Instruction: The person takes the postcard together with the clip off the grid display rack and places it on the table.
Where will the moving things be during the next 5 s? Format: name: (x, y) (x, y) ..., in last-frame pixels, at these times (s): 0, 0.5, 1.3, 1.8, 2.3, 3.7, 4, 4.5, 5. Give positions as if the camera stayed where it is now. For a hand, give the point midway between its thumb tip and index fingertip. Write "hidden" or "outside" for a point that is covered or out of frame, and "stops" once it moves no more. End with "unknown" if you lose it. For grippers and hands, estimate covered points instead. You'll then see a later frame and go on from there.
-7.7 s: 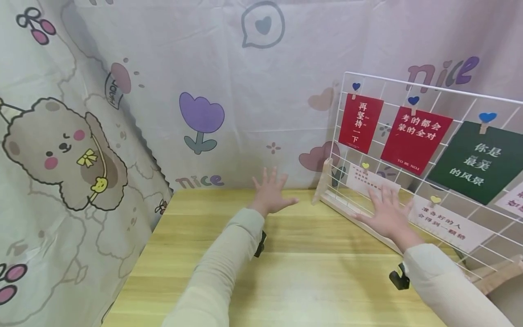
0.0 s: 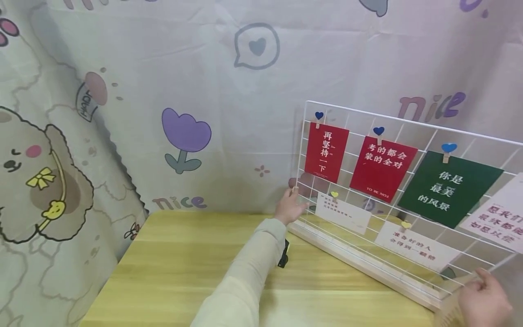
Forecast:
white wire grid display rack: (396, 196) (397, 197) (396, 198) (400, 198) (401, 198) (367, 185) stops
red postcard with vertical text: (325, 152) (326, 152) (325, 151) (325, 150) (323, 150) (297, 144) stops
wooden clip with dark blue heart: (319, 118) (319, 118) (318, 117) (318, 117) (317, 116) (289, 112) stops
left hand: (298, 195) (298, 196) (297, 195) (296, 195) (295, 195) (272, 189) stops
right hand: (484, 279) (483, 278) (483, 278) (482, 276) (481, 274) (440, 244) (440, 242) (438, 236) (435, 234)

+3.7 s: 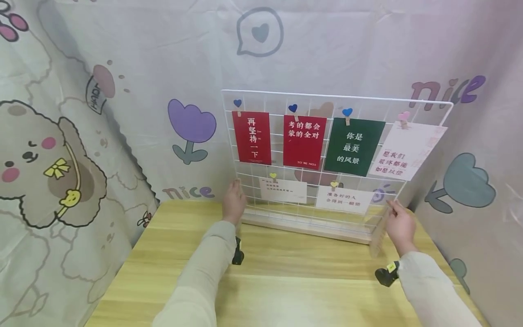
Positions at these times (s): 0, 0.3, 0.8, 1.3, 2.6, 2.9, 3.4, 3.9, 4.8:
left hand: (235, 187) (234, 187) (234, 185) (233, 186) (233, 187) (233, 187) (232, 188) (229, 188) (226, 172)
right hand: (390, 207) (390, 206) (388, 201) (386, 199) (382, 198) (381, 198) (385, 201) (384, 206) (339, 192)

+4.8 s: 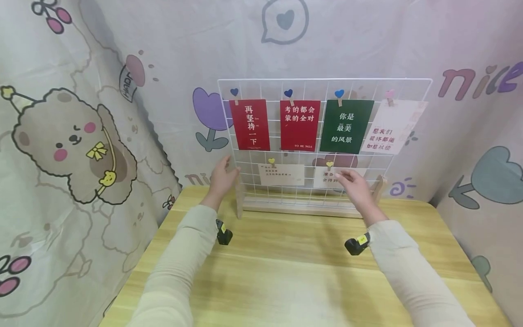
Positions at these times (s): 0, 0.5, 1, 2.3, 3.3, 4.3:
left hand: (228, 160) (231, 153) (229, 143) (223, 96) (229, 85) (230, 86)
right hand: (335, 172) (316, 168) (301, 160) (278, 147) (269, 144) (263, 141)

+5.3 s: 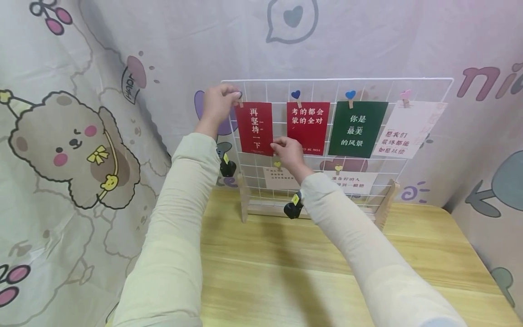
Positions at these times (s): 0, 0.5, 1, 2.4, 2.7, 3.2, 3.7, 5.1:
red postcard with vertical text: (255, 128) (259, 131) (261, 133) (276, 150) (283, 155) (299, 165) (312, 175) (358, 212)
wooden clip with dark blue heart: (239, 98) (238, 100) (237, 97) (237, 126) (238, 138) (237, 156) (233, 177) (223, 214)
left hand: (234, 90) (232, 91) (229, 88) (229, 120) (231, 133) (230, 152) (224, 173) (216, 211)
right hand: (266, 143) (270, 146) (272, 149) (286, 167) (292, 174) (308, 184) (321, 193) (365, 233)

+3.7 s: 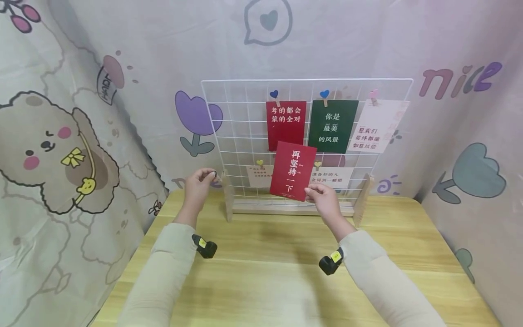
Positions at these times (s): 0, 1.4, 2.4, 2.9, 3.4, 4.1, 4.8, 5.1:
red postcard with vertical text: (293, 171) (336, 205) (356, 227) (364, 237) (365, 246) (364, 253) stops
wooden clip with dark blue heart: (216, 176) (207, 213) (205, 237) (205, 245) (206, 253) stops
left hand: (207, 172) (199, 210) (198, 236) (197, 245) (199, 252) stops
right hand: (302, 189) (343, 224) (363, 249) (370, 257) (376, 266) (378, 272) stops

